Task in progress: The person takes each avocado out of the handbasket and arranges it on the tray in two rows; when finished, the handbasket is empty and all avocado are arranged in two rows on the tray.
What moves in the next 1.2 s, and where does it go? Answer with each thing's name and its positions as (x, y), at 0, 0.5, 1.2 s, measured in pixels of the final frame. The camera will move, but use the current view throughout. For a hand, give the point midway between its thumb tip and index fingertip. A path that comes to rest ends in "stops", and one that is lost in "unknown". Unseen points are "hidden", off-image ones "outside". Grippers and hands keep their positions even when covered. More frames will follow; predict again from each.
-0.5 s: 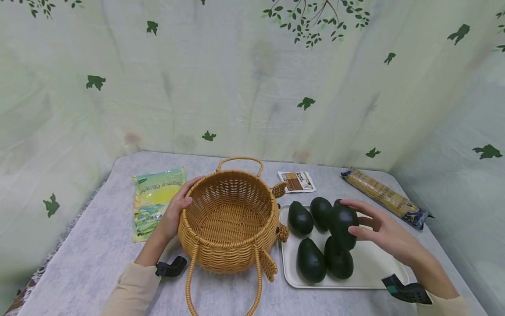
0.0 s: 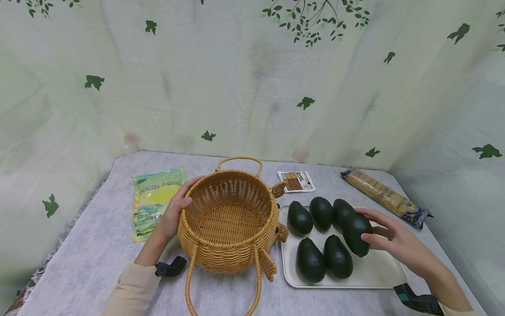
dark green avocado: (357, 233) (361, 246) (357, 250)
right hand: (351, 220) (353, 233) (350, 238)

